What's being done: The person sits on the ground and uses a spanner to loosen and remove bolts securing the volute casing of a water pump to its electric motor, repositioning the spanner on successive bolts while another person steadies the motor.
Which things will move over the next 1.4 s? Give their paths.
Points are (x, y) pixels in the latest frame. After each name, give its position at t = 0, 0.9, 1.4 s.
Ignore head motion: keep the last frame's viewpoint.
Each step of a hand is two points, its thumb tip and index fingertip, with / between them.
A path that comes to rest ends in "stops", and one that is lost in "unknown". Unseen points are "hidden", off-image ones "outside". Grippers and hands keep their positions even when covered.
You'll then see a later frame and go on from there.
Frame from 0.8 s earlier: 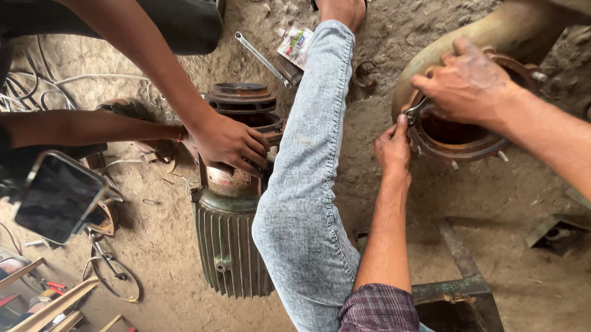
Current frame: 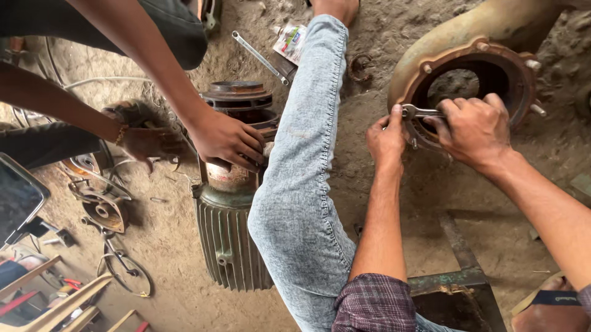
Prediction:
steel spanner: (430, 113) (432, 114) (423, 138)
right hand: (430, 119)/(446, 113) (428, 117)/(446, 121) (405, 130)/(428, 136)

